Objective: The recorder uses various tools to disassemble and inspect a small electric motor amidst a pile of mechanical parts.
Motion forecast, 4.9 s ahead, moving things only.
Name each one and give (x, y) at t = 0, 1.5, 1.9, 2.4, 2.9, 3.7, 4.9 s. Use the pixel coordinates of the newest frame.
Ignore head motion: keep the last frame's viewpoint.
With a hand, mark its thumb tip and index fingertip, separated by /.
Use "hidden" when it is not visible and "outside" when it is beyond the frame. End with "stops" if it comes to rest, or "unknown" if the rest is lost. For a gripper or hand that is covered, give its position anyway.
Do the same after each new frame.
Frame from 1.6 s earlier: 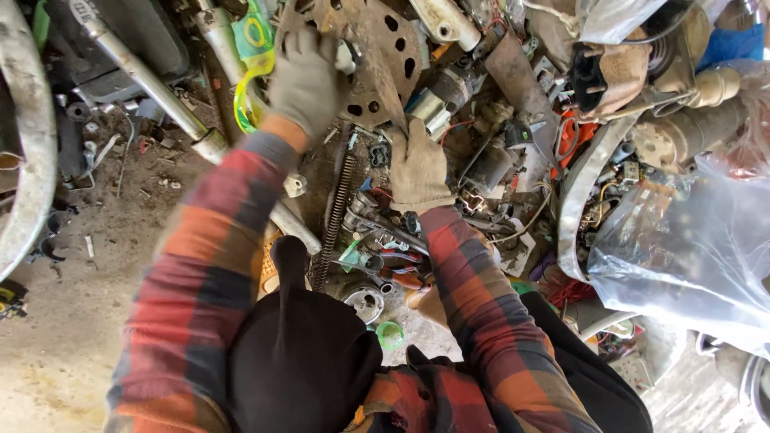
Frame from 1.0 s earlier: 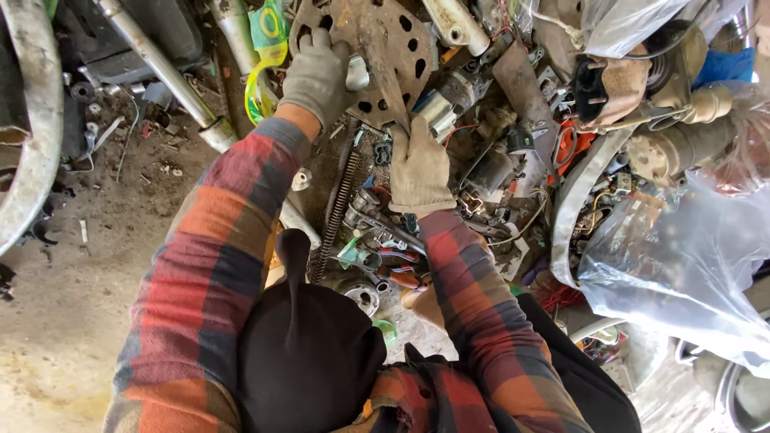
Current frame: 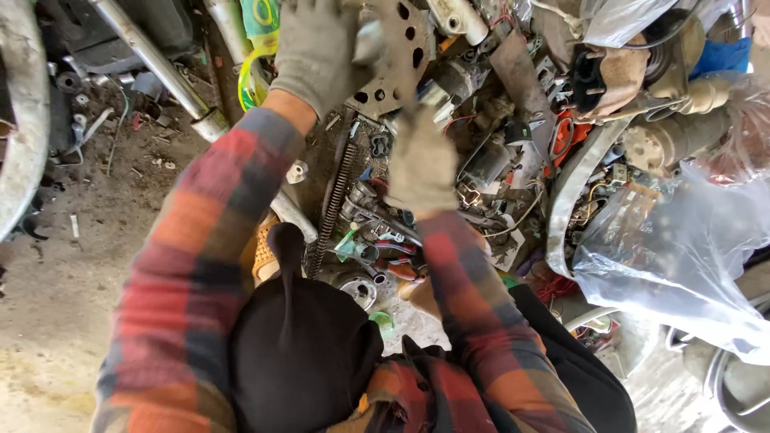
small silver electric motor: (368, 42) (356, 65) (355, 52) (355, 52) (355, 52) (367, 47) (352, 45)
rusty cleaver: (401, 60) (384, 80) (393, 77) (372, 75) (383, 79) (394, 68) (402, 72)
left hand: (370, 60)/(348, 20) (335, 75)/(353, 41) (350, 137)/(351, 58) (361, 137)/(364, 132) (365, 156)/(360, 138) (364, 137)/(351, 114) (364, 141)/(352, 119)
right hand: (408, 117)/(416, 120) (383, 140)/(386, 146) (390, 135)/(397, 134) (361, 160)/(369, 163) (403, 93)/(413, 59) (395, 83)/(409, 81) (395, 85)/(406, 78)

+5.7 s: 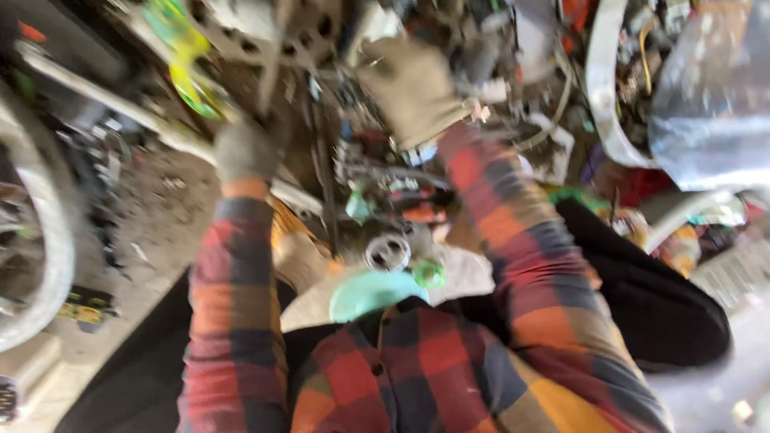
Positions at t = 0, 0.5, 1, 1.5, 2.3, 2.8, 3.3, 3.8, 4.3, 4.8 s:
rusty cleaver: (274, 54) (251, 80) (256, 59) (260, 53) (270, 47) (268, 50) (273, 52) (270, 55) (264, 53) (257, 48)
metal-handled hammer: (379, 168) (379, 168) (371, 166) (379, 162) (413, 89) (409, 87) (406, 90) (408, 91) (403, 94) (354, 92)
left hand: (282, 122)/(255, 140) (256, 111)/(240, 126) (262, 113)/(245, 127) (262, 115)/(244, 126) (256, 131)/(242, 130) (268, 136)/(245, 137) (263, 139)/(247, 142) (266, 142)/(244, 145) (268, 139)/(239, 142) (263, 153)/(236, 143)
right hand: (362, 74)/(366, 52) (418, 190)/(421, 177) (411, 185)/(415, 174) (399, 207)/(407, 195) (404, 160)/(406, 151) (401, 161)/(404, 150) (400, 161)/(404, 151) (402, 160)/(405, 153) (399, 162)/(402, 154) (367, 161)/(376, 149)

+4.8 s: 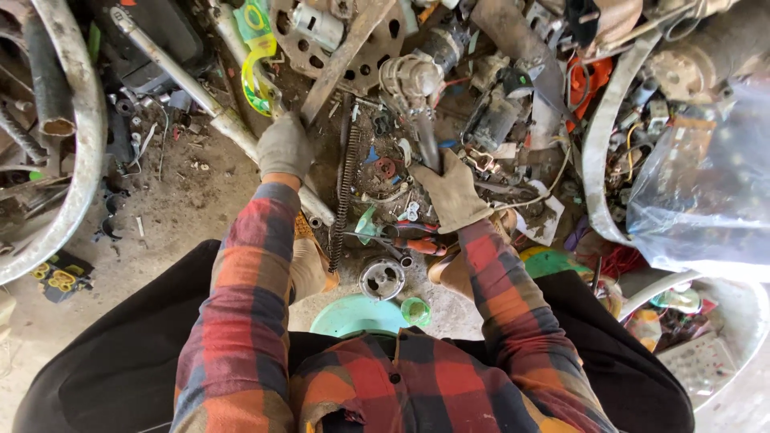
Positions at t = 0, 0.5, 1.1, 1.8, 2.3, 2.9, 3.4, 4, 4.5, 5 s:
small silver electric motor: (318, 25) (318, 25) (318, 25) (320, 62) (320, 48) (319, 53) stops
rusty cleaver: (343, 55) (270, 61) (224, 55) (266, 49) (302, 69) (301, 64) (302, 63) (265, 44) (286, 50) (271, 62)
metal-handled hammer: (420, 111) (401, 174) (362, 178) stops
left hand: (317, 144)/(296, 129) (278, 47)/(268, 73) (224, 125)/(231, 135) (261, 126)/(265, 152) (280, 139)/(269, 163) (275, 139)/(261, 143) (275, 138)/(266, 142) (276, 96)/(285, 109) (293, 121)/(294, 125) (278, 134)/(270, 141)
right hand: (416, 171)/(423, 164) (419, 197)/(438, 187) (361, 46)/(326, 11) (323, 79)/(336, 44) (316, 69)/(334, 49) (315, 76)/(330, 45) (315, 75)/(332, 40) (311, 76)/(336, 48) (317, 78)/(337, 50) (316, 77)/(339, 55)

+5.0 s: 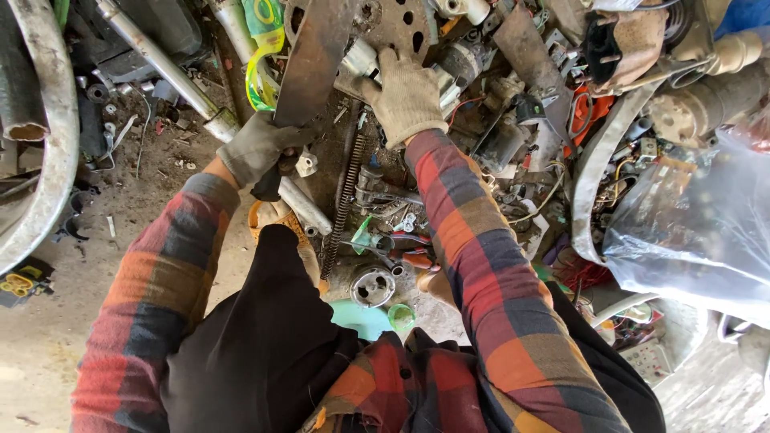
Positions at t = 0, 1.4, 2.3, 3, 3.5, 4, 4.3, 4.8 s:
rusty cleaver: (315, 60) (343, 70) (328, 80) (336, 73) (329, 75) (331, 73) stops
left hand: (309, 137)/(298, 142) (291, 146)/(286, 138) (302, 135)/(289, 139) (308, 138)/(296, 139) (312, 135)/(305, 132) (310, 129)/(297, 128) (313, 132)/(298, 131) (311, 139)/(295, 136)

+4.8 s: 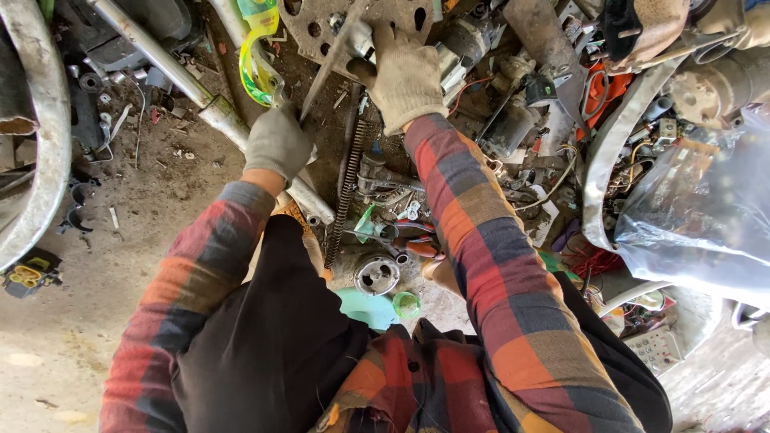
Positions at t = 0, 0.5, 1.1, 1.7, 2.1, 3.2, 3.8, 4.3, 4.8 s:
small silver electric motor: (359, 38) (363, 46) (339, 73) stops
rusty cleaver: (332, 54) (333, 52) (324, 63) (345, 33) (346, 30) (344, 14) (354, 54) (357, 47) (341, 44)
metal-handled hammer: (391, 179) (391, 179) (391, 179) (381, 100) (364, 72) (441, 132) (425, 93) (383, 100) (719, 88)
left hand: (310, 126)/(293, 124) (302, 129)/(291, 139) (298, 127)/(292, 133) (305, 135)/(305, 138) (304, 135)/(304, 138) (302, 112)/(297, 120) (319, 126)/(310, 136) (320, 144)/(318, 147) (312, 127)/(306, 145)
right hand: (353, 68)/(381, 28) (361, 77)/(393, 35) (414, 199)/(417, 183) (395, 168)/(399, 158) (377, 123)/(375, 118) (432, 177)/(431, 168) (428, 153)/(423, 143) (390, 147)/(392, 143) (529, 49)/(526, 34)

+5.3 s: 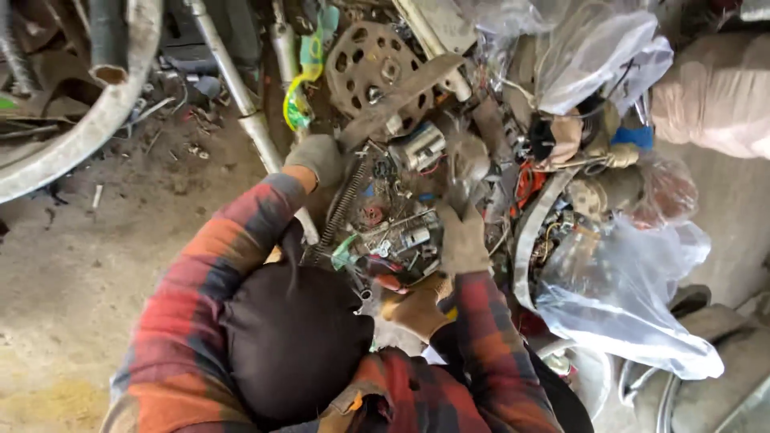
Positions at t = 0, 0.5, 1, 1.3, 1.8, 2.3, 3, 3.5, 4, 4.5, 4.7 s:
small silver electric motor: (390, 119) (390, 119) (407, 87) (414, 87) (437, 95) (434, 110) (425, 190) (414, 174) (457, 140) (471, 138) (524, 179)
rusty cleaver: (391, 106) (403, 94) (383, 60) (398, 66) (380, 63) (369, 71) (433, 64) stops
metal-handled hammer: (463, 180) (404, 207) stops
left hand: (349, 153)/(332, 157) (341, 155)/(337, 157) (343, 132)/(340, 123) (352, 141)/(340, 138) (345, 141)/(339, 137) (344, 137)/(331, 137) (381, 208)/(397, 187) (377, 197)/(394, 166) (424, 197)/(443, 121) (427, 189)/(446, 130) (445, 198)/(468, 118)
right hand: (434, 210)/(433, 195) (405, 216)/(426, 203) (396, 113)/(411, 90) (405, 118)/(417, 95) (450, 103)/(434, 98) (458, 121)/(421, 117) (396, 230)/(406, 205) (462, 253)/(458, 226) (424, 213)/(431, 175) (431, 214)/(461, 169) (454, 229)/(500, 194)

